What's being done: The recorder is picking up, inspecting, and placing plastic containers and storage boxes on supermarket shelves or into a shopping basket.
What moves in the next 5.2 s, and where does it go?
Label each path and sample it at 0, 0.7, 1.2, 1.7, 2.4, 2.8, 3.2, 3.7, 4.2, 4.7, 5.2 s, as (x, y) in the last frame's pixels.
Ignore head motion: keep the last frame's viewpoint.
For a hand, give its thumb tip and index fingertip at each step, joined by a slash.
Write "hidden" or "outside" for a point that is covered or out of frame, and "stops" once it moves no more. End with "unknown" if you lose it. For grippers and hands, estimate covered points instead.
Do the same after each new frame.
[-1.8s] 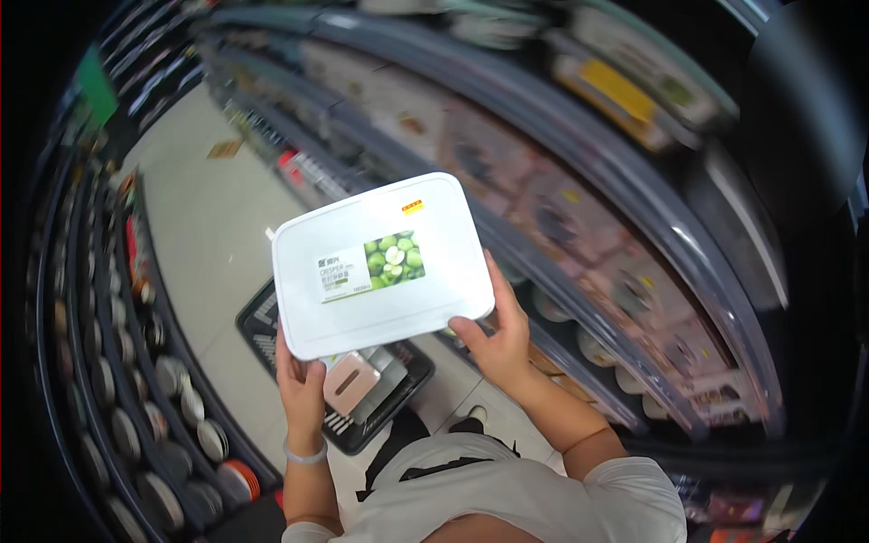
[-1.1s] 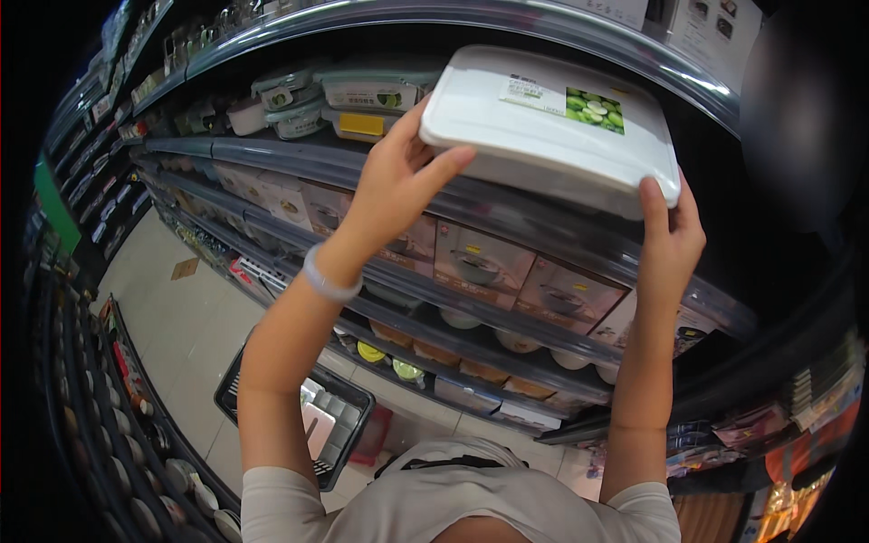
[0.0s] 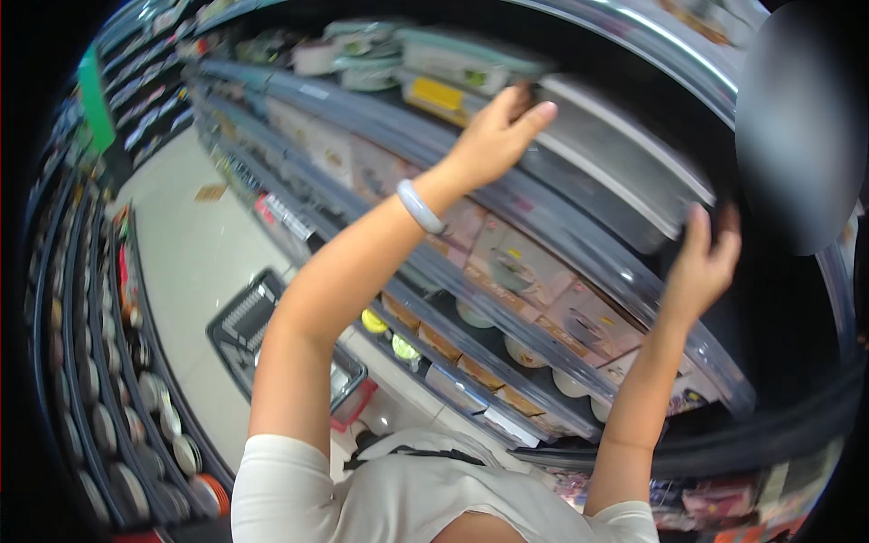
clear food container with white lid and apple label: hidden (284, 349) (293, 355) (301, 364) (283, 355) (271, 327) (256, 303) (341, 250) (635, 259) (751, 327) (735, 290)
left hand: (548, 112)/(529, 93) (276, 384)/(275, 386) (280, 370)/(287, 380) (298, 383)/(298, 395) (285, 371)/(290, 383) (271, 365)/(279, 369) (239, 361)/(235, 357) (243, 337)/(232, 299) (448, 335)/(424, 226) (681, 335)/(697, 274) (699, 274)/(688, 241)
right hand: (706, 215)/(726, 213) (336, 340)/(337, 330) (319, 348)/(325, 341) (317, 357)/(329, 337) (308, 341)/(314, 330) (283, 309)/(283, 297) (289, 303)/(294, 281) (409, 331)/(449, 274) (683, 413)/(732, 363) (763, 422)/(782, 407) (762, 354)/(772, 346)

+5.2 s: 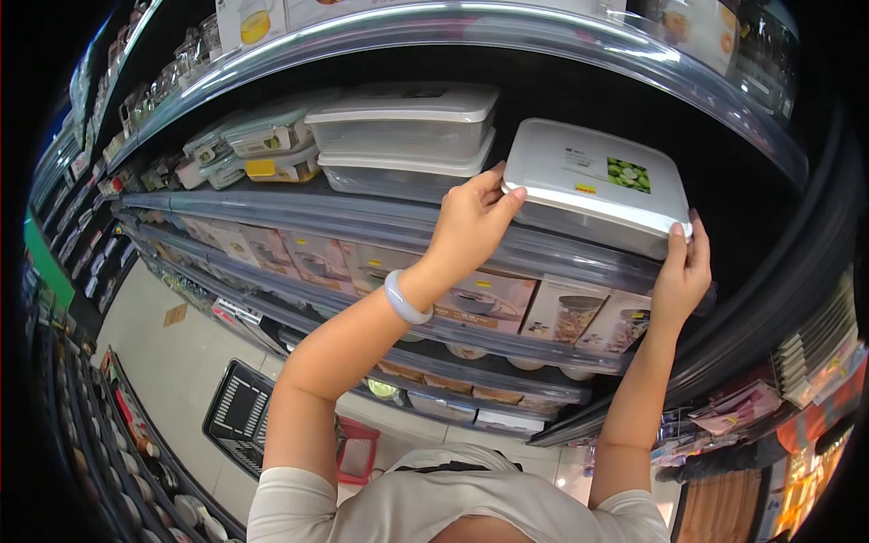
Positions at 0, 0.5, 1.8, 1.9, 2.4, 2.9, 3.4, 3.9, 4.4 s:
clear food container with white lid and apple label: (595, 183) (573, 188) (545, 182) (543, 182) (539, 182) (520, 196) stops
tissue box organizer with wooden lid and yellow price tag: (288, 450) (288, 450) (288, 450) (288, 450) (288, 450) (288, 450) (288, 450) (304, 448) (325, 458)
left hand: (523, 191)/(509, 168) (505, 189)/(488, 167) (474, 200)/(464, 174) (472, 198)/(461, 172) (466, 202)/(455, 171) (347, 342)/(345, 330) (312, 469)/(311, 468) (305, 472)/(299, 472) (305, 471)/(312, 478)
right hand: (677, 229)/(691, 215) (657, 217)/(667, 210) (643, 208)/(652, 199) (641, 209)/(650, 199) (636, 220)/(644, 199) (664, 253)/(676, 232) (324, 416)/(319, 400) (323, 452)/(324, 442) (337, 437)/(350, 427)

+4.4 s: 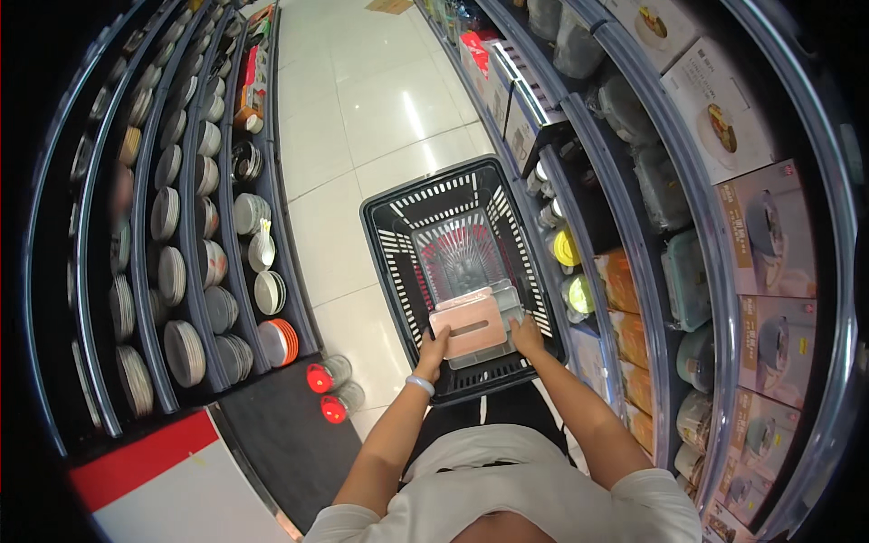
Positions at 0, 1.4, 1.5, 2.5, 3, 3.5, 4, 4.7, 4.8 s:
tissue box organizer with wooden lid and yellow price tag: (477, 327) (563, 398) (571, 407) outside hidden hidden hidden hidden hidden
left hand: (446, 327)/(438, 325) (469, 364)/(488, 334) (479, 371)/(497, 339) outside/(720, 538) unknown
right hand: (508, 318)/(525, 314) (635, 412)/(643, 385) (640, 420)/(652, 393) outside unknown

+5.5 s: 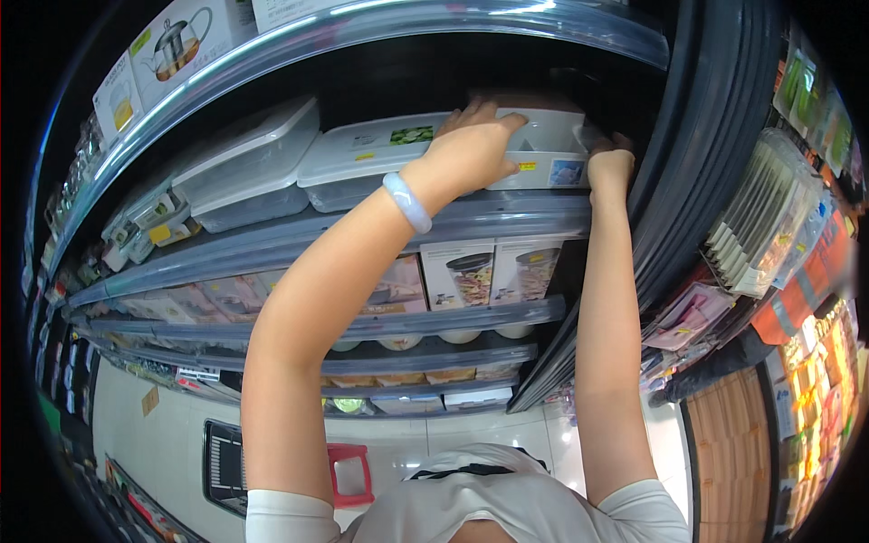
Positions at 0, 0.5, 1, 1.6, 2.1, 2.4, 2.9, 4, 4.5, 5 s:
tissue box organizer with wooden lid and yellow price tag: (536, 144) (534, 144) (538, 148) (527, 147) (531, 148) (535, 166) stops
tissue box organizer with wooden lid: (283, 491) (283, 491) (283, 491) (283, 491) (283, 491) (283, 491) (283, 491) (314, 482) (301, 482) (210, 470)
left hand: (511, 163)/(521, 117) (503, 165)/(522, 146) (500, 161)/(521, 148) (480, 168)/(509, 156) (483, 172)/(514, 131) (504, 224)/(511, 177) (345, 493)/(339, 490) (320, 501)/(330, 510) (300, 497)/(303, 506) (210, 507)/(211, 505)
right hand: (604, 137)/(614, 132) (589, 124)/(596, 133) (594, 119)/(606, 136) (563, 108)/(582, 100) (535, 117)/(544, 108) (527, 118)/(538, 99) (362, 433)/(355, 424) (327, 469)/(336, 455) (315, 466)/(336, 456) (238, 446)/(242, 435)

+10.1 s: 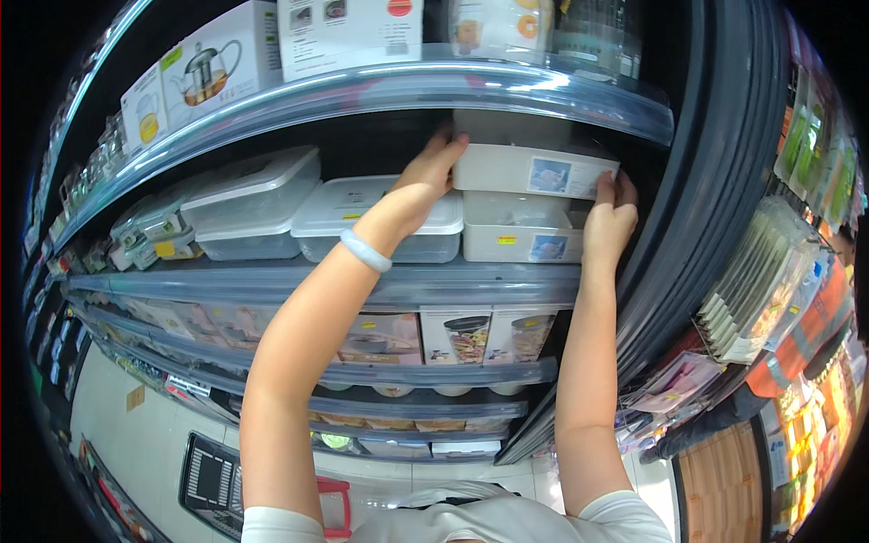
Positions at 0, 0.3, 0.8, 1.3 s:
left hand: (464, 136)/(456, 128) (470, 144)/(452, 130) (331, 421)/(327, 401) (327, 517)/(326, 508)
right hand: (608, 174)/(617, 172) (603, 183)/(624, 175) (418, 335)/(419, 303) (286, 473)/(277, 463)

